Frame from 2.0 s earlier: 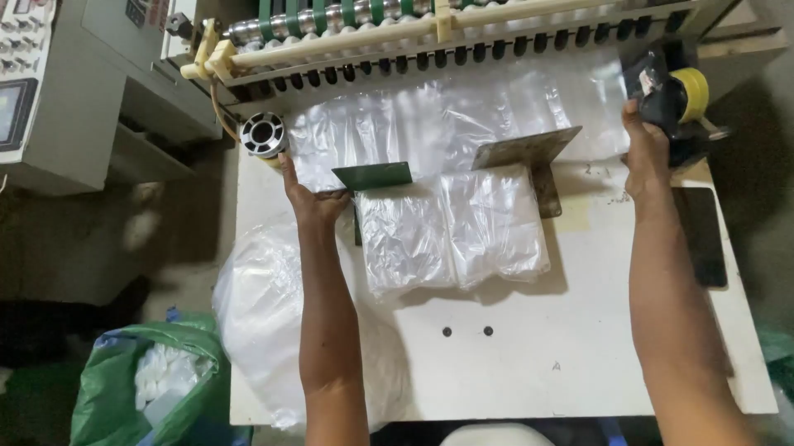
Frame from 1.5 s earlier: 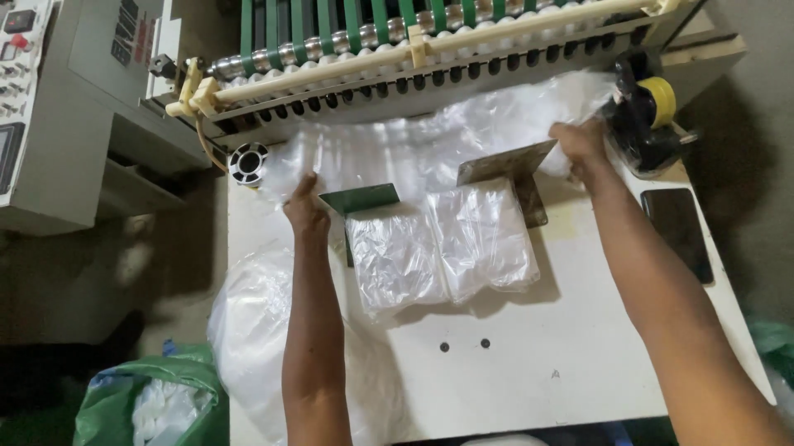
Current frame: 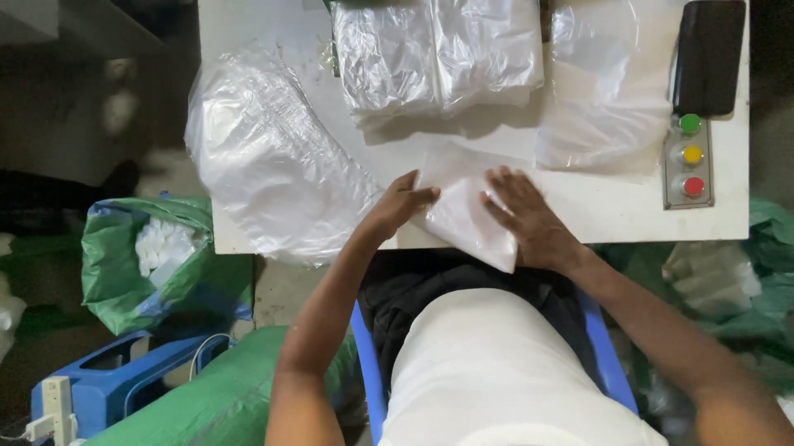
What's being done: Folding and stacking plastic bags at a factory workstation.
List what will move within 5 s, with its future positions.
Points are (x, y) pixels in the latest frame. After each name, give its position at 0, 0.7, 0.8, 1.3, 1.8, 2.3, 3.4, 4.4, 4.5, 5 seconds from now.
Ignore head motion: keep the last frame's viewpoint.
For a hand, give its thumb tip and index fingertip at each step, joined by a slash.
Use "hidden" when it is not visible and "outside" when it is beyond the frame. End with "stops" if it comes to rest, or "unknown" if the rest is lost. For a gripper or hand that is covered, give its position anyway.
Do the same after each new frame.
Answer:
bundle of clear plastic bags: (469, 208) (469, 224) (484, 223) (550, 194) (512, 206) (490, 224) (490, 171) (478, 181) stops
bundle of clear plastic bags: (605, 81) (605, 81) (605, 81) (605, 81) (605, 81) (605, 81) (605, 81) (605, 81) (605, 81) (614, 59)
single clear plastic bag: hidden hidden hidden (353, 179) (490, 194) (486, 184) (491, 170) (487, 181) (492, 177) (497, 178)
left hand: (441, 191)/(439, 185) (422, 205)/(405, 180) (321, 185)/(309, 184) (372, 174)/(388, 162) (453, 193)/(442, 179) (464, 210)/(450, 210) (483, 215)/(480, 210) (492, 199)/(476, 149) (476, 190)/(470, 150) (447, 206)/(448, 188)
right hand: (487, 241)/(481, 197) (486, 236)/(477, 216) (499, 233)/(486, 216) (557, 201)/(566, 191) (515, 251)/(511, 219) (496, 236)/(502, 207) (491, 200)/(497, 177) (572, 167)/(552, 137) (512, 178)/(502, 145) (628, 23)/(687, 8)

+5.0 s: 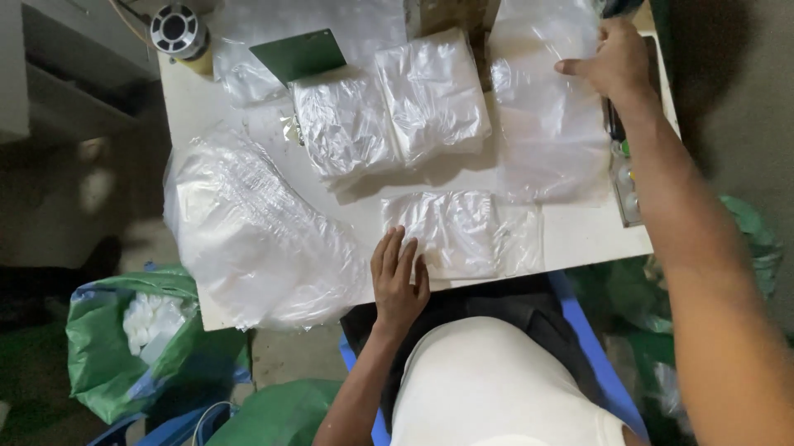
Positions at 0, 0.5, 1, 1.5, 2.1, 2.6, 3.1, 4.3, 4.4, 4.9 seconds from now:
bundle of clear plastic bags: (444, 234) (444, 234) (444, 234) (444, 234) (444, 234) hidden hidden (463, 268) (460, 260) (594, 194)
bundle of clear plastic bags: (550, 99) (571, 100) (493, 342) (465, 374) (442, 274) (429, 238) (443, 239) (469, 252) (469, 246) (601, 186)
single clear plastic bag: hidden hidden hidden hidden hidden hidden hidden hidden (270, 246) (444, 247)
left hand: (419, 258)/(417, 242) (471, 249)/(420, 222) (461, 327)/(473, 332) (479, 369)/(495, 317) (427, 281)/(419, 263) (437, 238)/(424, 204) (434, 230)/(391, 202) (294, 251)/(277, 257) (279, 250)/(277, 258) (411, 222)/(419, 213)
right hand: (556, 68)/(602, 52) (574, 90)/(604, 62) (546, 378)/(522, 272) (540, 371)/(445, 341) (471, 280)/(469, 254) (371, 272)/(363, 234) (481, 227)/(483, 214) (483, 250)/(470, 230) (489, 253)/(476, 234) (607, 204)/(633, 190)

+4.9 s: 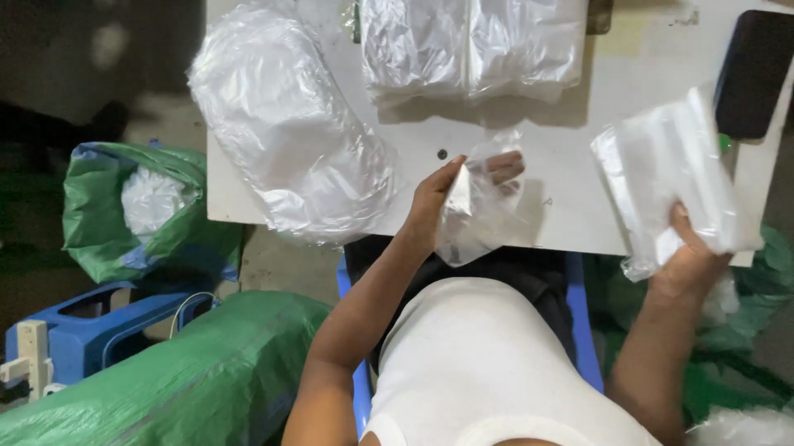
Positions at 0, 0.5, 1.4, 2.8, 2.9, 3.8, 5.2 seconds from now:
bundle of clear plastic bags: (664, 186) (553, 216) (565, 199) (545, 185) (537, 186) (503, 228) (471, 154)
bundle of clear plastic bags: (676, 180) (560, 211) (575, 197) (542, 185) (534, 187) (502, 228) (469, 155)
single clear plastic bag: (486, 201) (531, 188) (505, 202) (527, 181) (522, 183) (506, 211) (469, 155)
left hand: (461, 164)/(467, 158) (458, 180)/(454, 171) (451, 183)/(465, 160) (542, 257)/(529, 207) (527, 249)/(531, 211) (506, 199)/(508, 156) (469, 182)/(466, 174)
right hand: (671, 201)/(704, 193) (569, 253)/(570, 213) (612, 248)/(610, 204) (607, 151)/(605, 135) (634, 140)/(673, 114) (528, 188)/(535, 161) outside

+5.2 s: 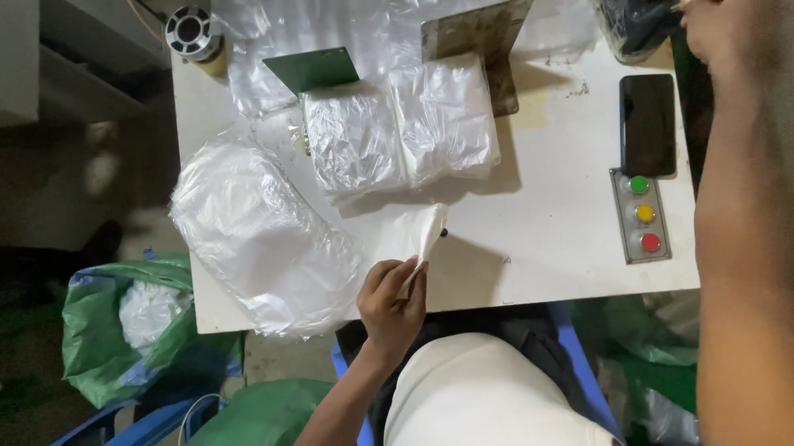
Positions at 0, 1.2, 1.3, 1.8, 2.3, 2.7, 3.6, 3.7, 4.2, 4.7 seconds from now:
bundle of clear plastic bags: (416, 242) (343, 135) (348, 124) (352, 132) stops
bundle of clear plastic bags: (416, 242) (343, 135) (348, 124) (352, 132) stops
single clear plastic bag: (416, 242) (346, 134) (350, 123) (353, 132) stops
bundle of clear plastic bags: hidden hidden hidden (306, 19) (306, 19) (306, 19) (306, 19) (306, 19) (308, 18) (125, 59)
bundle of clear plastic bags: hidden hidden hidden outside outside outside outside outside outside (574, 23)
left hand: (420, 266)/(415, 260) (354, 164)/(315, 135) (352, 151)/(324, 122) (439, 264)/(426, 280) (435, 262)/(427, 280) (332, 239)/(344, 249) (213, 52)/(261, 86) (214, 47)/(259, 82) (266, 22)/(273, 62) (168, 100)/(117, 93)
right hand: (690, 3)/(687, 24) (365, 135)/(374, 99) (365, 127)/(364, 104) (549, 146)/(545, 153) (526, 165)/(523, 185) (524, 165)/(522, 183) (580, 83)/(604, 72) (588, 50)/(612, 81) (503, 1)/outside (607, 91)/(599, 59)

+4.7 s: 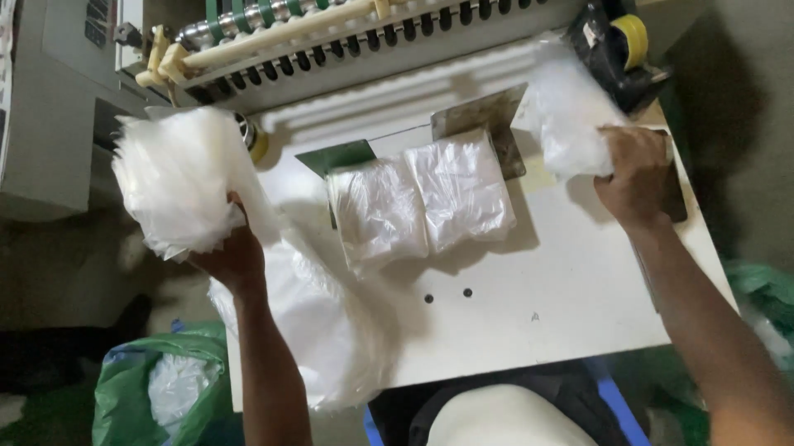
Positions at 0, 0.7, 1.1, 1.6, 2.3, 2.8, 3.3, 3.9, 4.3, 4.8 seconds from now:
bundle of clear plastic bags: (189, 180) (474, 254) (478, 307) (470, 307) (493, 341) (646, 267) (550, 320) (490, 341) (491, 311) (455, 313)
bundle of clear plastic bags: (571, 111) (583, 217) stops
single clear plastic bag: hidden hidden hidden hidden (307, 345) (504, 335) (486, 317) (488, 343) (494, 316) (469, 322)
left hand: (222, 208)/(178, 205) (460, 341)/(452, 318) (438, 332)/(437, 341) (444, 326)/(423, 319) (330, 340)/(322, 349) (441, 307)/(480, 289) (440, 309)/(441, 308) (439, 331)/(439, 296) (523, 354)/(521, 344) (517, 384)/(521, 364)
right hand: (610, 159)/(598, 134) (499, 306)/(514, 257) (519, 352)/(544, 294) (486, 337)/(480, 313) (502, 344)/(501, 333) (661, 295)/(667, 290) (557, 333)/(552, 303) (503, 381)/(487, 339) (502, 323)/(513, 300) (493, 291)/(475, 290)

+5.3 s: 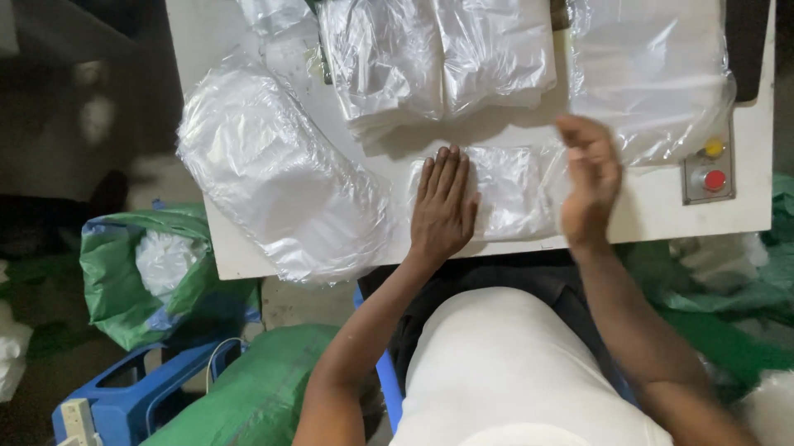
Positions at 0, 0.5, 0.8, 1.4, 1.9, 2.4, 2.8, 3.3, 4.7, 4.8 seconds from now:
bundle of clear plastic bags: (484, 193) (493, 189) (482, 193) (482, 193) (482, 193) (482, 193) (482, 193) hidden (506, 241) (503, 241)
bundle of clear plastic bags: (651, 77) (651, 77) (641, 51) (659, 233) (550, 331) (497, 338) (503, 224) (484, 205) (513, 229) (512, 231)
left hand: (481, 195)/(468, 157) (458, 201)/(444, 165) (445, 228)/(447, 210) (569, 194)/(550, 141) (503, 326)/(513, 328) (480, 293)/(508, 294) (458, 246)/(456, 196) (469, 213)/(462, 168) (310, 208)/(300, 217) (300, 207)/(301, 215)
right hand: (572, 148)/(567, 116) (530, 170)/(519, 139) outside (626, 228)/(646, 179) (575, 357)/(480, 297) (557, 373)/(501, 299) (539, 234)/(524, 199) (415, 246)/(404, 210) (525, 259)/(512, 225) (536, 261)/(519, 224)

